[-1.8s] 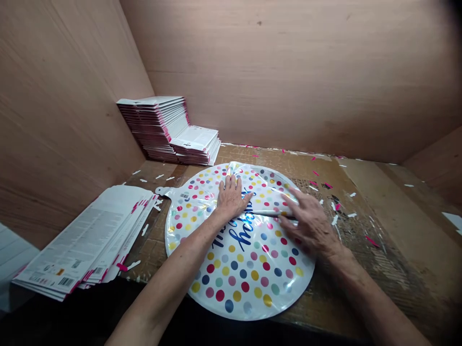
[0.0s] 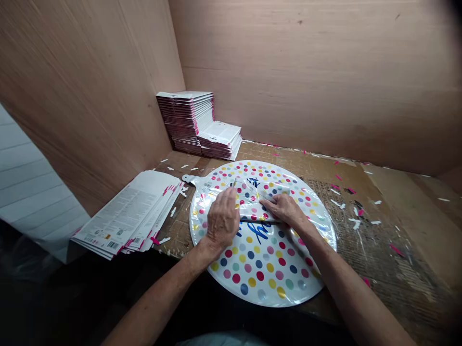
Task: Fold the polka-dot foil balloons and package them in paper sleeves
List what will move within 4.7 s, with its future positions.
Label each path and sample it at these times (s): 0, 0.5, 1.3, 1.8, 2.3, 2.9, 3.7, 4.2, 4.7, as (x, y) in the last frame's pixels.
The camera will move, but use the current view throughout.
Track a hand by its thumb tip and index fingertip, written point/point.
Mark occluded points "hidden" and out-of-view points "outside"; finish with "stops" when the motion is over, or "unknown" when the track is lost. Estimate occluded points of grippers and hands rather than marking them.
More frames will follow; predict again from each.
polka-dot foil balloon: (249, 203) (253, 202) (248, 193) (244, 202) (252, 207) (252, 207) (251, 226) (284, 226) (325, 235)
white paper sleeve: (123, 212) (123, 212) (123, 212) (123, 212) (123, 212) (123, 212) (123, 212) (185, 203) (252, 192)
left hand: (238, 208)/(237, 190) (236, 202)/(245, 198) (237, 194)/(231, 182) (243, 197)/(235, 182) (244, 200)/(235, 185) (247, 199)/(238, 185) (246, 205)/(246, 187) unknown
right hand: (261, 200)/(274, 212) (246, 220)/(240, 215) (262, 189)/(268, 196) (250, 194)/(252, 190) (342, 173)/(339, 168) outside (246, 208)/(247, 206) (287, 207)/(293, 219) (337, 219)/(329, 220)

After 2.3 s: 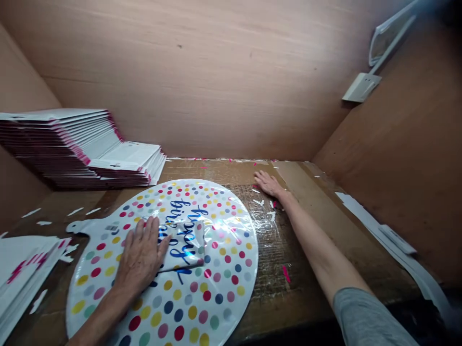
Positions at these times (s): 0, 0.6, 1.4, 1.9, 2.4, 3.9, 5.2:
polka-dot foil balloon: (179, 240) (180, 241) (171, 272) (209, 254) (241, 252) (213, 288) (221, 269)
white paper sleeve: (14, 264) (14, 264) (14, 264) (90, 244) (150, 229) (196, 225) (199, 220)
left hand: (165, 238)/(155, 220) (169, 235)/(159, 220) (161, 248)/(160, 224) unknown
right hand: (255, 178)/(254, 172) outside (162, 252)/(167, 246) (206, 233)/(217, 241) (244, 234)/(243, 232) (216, 264)/(221, 246) (223, 233)/(225, 238)

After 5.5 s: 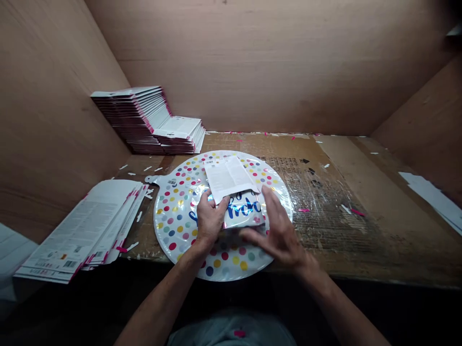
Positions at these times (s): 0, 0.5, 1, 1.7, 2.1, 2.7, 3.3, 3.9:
polka-dot foil balloon: (243, 210) (231, 228) hidden hidden hidden hidden hidden hidden
white paper sleeve: (230, 179) (230, 184) (231, 191) (263, 226) (262, 225) (266, 224) (261, 211) (262, 212)
right hand: (244, 220)/(253, 191) (243, 237)/(232, 217) unknown

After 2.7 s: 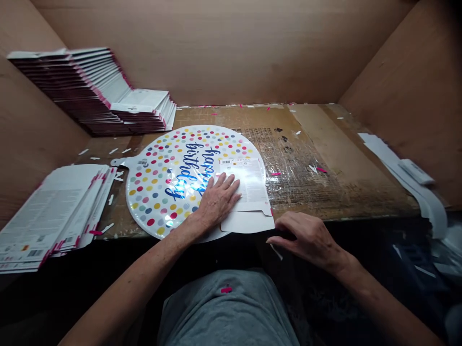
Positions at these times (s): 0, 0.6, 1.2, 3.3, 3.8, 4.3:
polka-dot foil balloon: (193, 179) (193, 179) (193, 179) (193, 179) (198, 187) (209, 181)
white paper sleeve: (244, 195) (239, 184) (240, 185) (138, 102) stops
left hand: (238, 194)/(242, 184) (234, 204)/(231, 209) (239, 209)/(235, 211) (96, 129)/(92, 143) (140, 191)/(138, 204) (149, 188)/(147, 201)
right hand: (264, 237)/(269, 228) (248, 200)/(251, 205) (247, 206)/(249, 210) (216, 179)/(216, 180) (188, 154)/(198, 160) (132, 181)/(143, 179)

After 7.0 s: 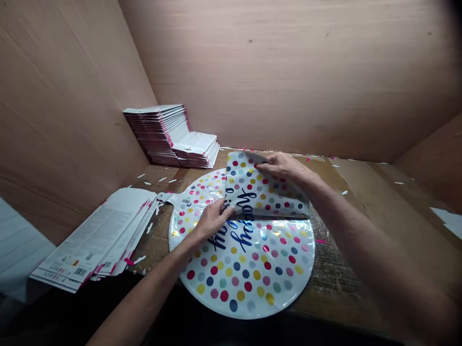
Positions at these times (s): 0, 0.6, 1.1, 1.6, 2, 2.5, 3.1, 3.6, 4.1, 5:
polka-dot foil balloon: (261, 189) (258, 191) (252, 192) (269, 210) (232, 236) (234, 215) (228, 225) (235, 206) (235, 208) (238, 250)
left hand: (231, 205)/(231, 211) (227, 199)/(224, 190) (241, 203)/(234, 191) (249, 237)/(257, 218) (213, 250)/(221, 241) (219, 229)/(216, 211) (203, 222)/(224, 220) (221, 202)/(215, 200) (225, 204)/(217, 201) (133, 218)/(128, 227)
right hand: (261, 170)/(268, 178) (293, 189)/(295, 189) (278, 205)/(269, 199) (268, 248)/(269, 228) (257, 248)/(245, 237) (246, 214)/(252, 223) (240, 245)/(230, 240) (248, 201)/(252, 208) (234, 200)/(238, 197) (230, 232)/(240, 238)

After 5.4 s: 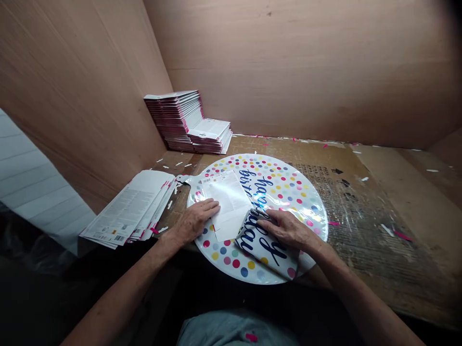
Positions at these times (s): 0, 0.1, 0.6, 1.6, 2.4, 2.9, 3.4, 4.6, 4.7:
polka-dot foil balloon: (267, 244) (266, 246) (252, 238) (254, 223) (258, 233) (262, 240) hidden hidden hidden
white paper sleeve: (226, 204) (227, 206) (222, 193) (238, 176) (254, 191) (267, 217) (274, 229) (279, 233) (282, 234)
left hand: (207, 215)/(221, 211) (218, 218)/(223, 214) (223, 217)/(224, 220) (237, 200)/(229, 194) (235, 202)/(273, 207) (250, 208)/(245, 210) (271, 227)/(278, 221) (275, 232)/(283, 224) (276, 233)/(284, 224)
right hand: (259, 221)/(268, 229) (258, 223)/(268, 230) (245, 216)/(249, 215) (259, 198)/(263, 200) unknown

